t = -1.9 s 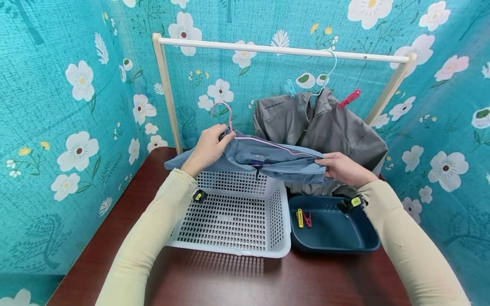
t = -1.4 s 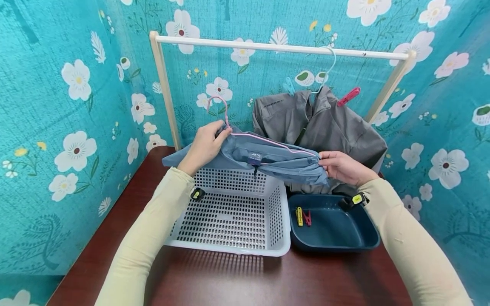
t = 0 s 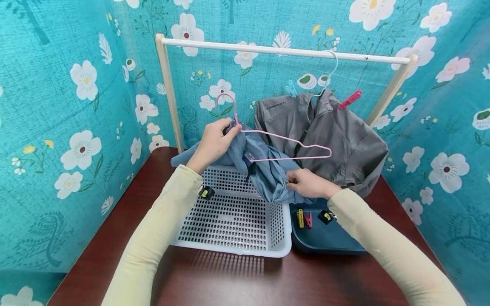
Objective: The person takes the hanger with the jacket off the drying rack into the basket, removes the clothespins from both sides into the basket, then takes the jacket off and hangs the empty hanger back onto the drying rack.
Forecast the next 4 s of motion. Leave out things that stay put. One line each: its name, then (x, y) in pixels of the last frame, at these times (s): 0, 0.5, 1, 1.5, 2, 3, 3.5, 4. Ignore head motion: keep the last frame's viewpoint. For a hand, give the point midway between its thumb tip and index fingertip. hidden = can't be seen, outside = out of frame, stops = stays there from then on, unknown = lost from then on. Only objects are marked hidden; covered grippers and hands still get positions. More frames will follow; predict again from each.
pink wire hanger: (246, 139) (245, 143) (247, 146) (250, 146) (261, 146) (286, 144) (297, 136) (291, 132)
blue jacket: (250, 166) (253, 168) (254, 170) (253, 170) (252, 169) (251, 171) (249, 173) (244, 175)
left hand: (239, 130) (238, 136) (242, 142) (235, 141) (229, 143) (219, 154) (212, 162) (229, 192)
right hand: (294, 187) (301, 173) (304, 158) (309, 162) (322, 160) (346, 160) (357, 158) (348, 153)

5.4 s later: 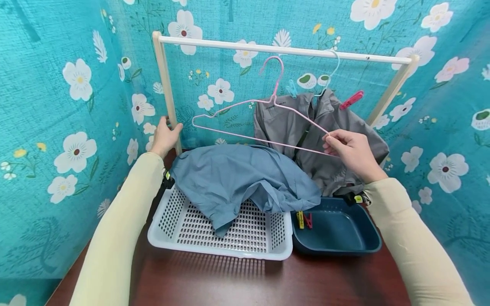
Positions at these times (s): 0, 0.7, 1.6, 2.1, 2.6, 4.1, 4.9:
pink wire hanger: (270, 116) (261, 101) (243, 98) (228, 101) (208, 98) (203, 97) (203, 97)
left hand: (178, 117) (180, 122) (180, 122) (180, 121) (180, 121) (188, 152) (194, 161)
right hand: (330, 139) (318, 123) (296, 120) (282, 120) (258, 121) (285, 158) (307, 181)

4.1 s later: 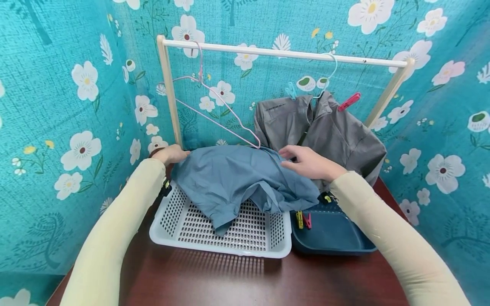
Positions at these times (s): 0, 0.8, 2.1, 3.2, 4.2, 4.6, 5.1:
left hand: (189, 152) (195, 161) (219, 141) (229, 164) (228, 161) (234, 189) (229, 182)
right hand: (284, 158) (306, 181) (290, 160) (271, 178) (282, 177) (275, 180) (267, 189)

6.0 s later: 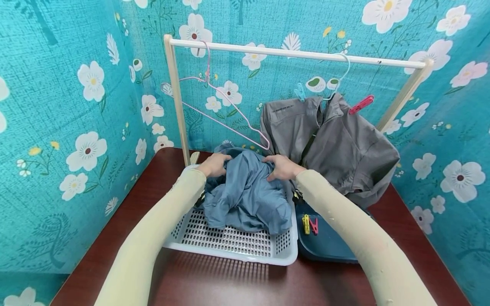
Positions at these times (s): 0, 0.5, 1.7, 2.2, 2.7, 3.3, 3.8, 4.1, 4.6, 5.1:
blue jacket: (245, 192) (245, 187) (242, 197) (237, 201) (237, 203) (237, 200) (237, 204) (239, 199) stops
left hand: (234, 164) (228, 155) (240, 197) (231, 146) (228, 162) (229, 153) (231, 164) (231, 160) (229, 149) (236, 178)
right hand: (269, 170) (274, 163) (270, 202) (270, 207) (274, 191) (266, 166) (269, 168) (272, 167) stops

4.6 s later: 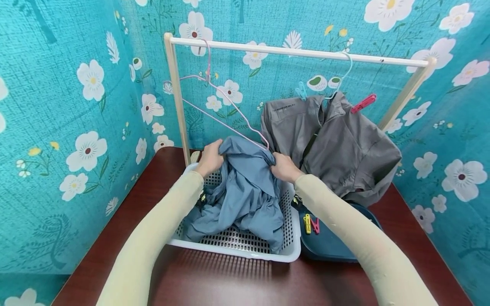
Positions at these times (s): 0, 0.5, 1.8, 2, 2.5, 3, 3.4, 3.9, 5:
blue jacket: (241, 196) (242, 198) (236, 204) (236, 204) (235, 204) (234, 211) (234, 214) (232, 213) (231, 217)
left hand: (230, 148) (237, 178) (223, 161) (231, 163) (232, 160) (240, 180) (239, 198) (234, 168) (233, 190)
right hand: (275, 161) (273, 164) (272, 162) (268, 160) (266, 166) (256, 196) (257, 209) (256, 212) (259, 203)

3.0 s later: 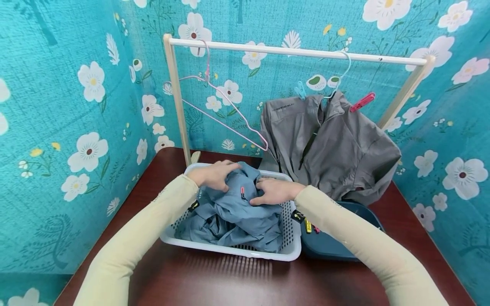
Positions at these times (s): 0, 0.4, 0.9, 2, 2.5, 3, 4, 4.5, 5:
blue jacket: (234, 210) (234, 214) (232, 212) (231, 216) (234, 219) (233, 220) (232, 216) stops
left hand: (239, 179) (239, 197) (234, 167) (233, 189) (237, 206) (236, 206) (189, 133) (191, 124) (189, 129)
right hand: (256, 195) (257, 208) (256, 211) (259, 202) (251, 200) (251, 202) (318, 163) (365, 138) (392, 129)

